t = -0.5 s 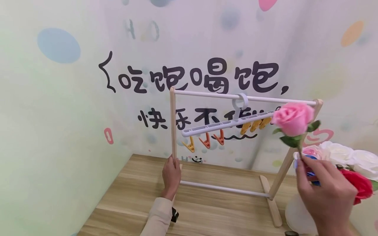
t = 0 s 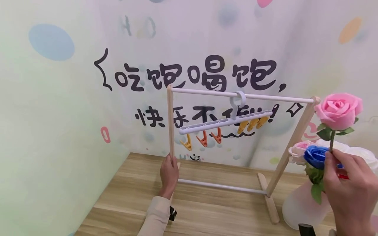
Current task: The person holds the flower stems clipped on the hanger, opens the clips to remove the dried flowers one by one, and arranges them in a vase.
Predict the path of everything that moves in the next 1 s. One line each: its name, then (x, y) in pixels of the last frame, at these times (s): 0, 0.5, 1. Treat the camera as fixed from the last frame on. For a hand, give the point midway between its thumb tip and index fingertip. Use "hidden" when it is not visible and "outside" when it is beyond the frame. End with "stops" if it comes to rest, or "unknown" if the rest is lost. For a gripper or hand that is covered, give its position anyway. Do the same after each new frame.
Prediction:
bright pink rose: (338, 114) (334, 127) (342, 154)
right hand: (329, 150) (326, 159) (326, 176)

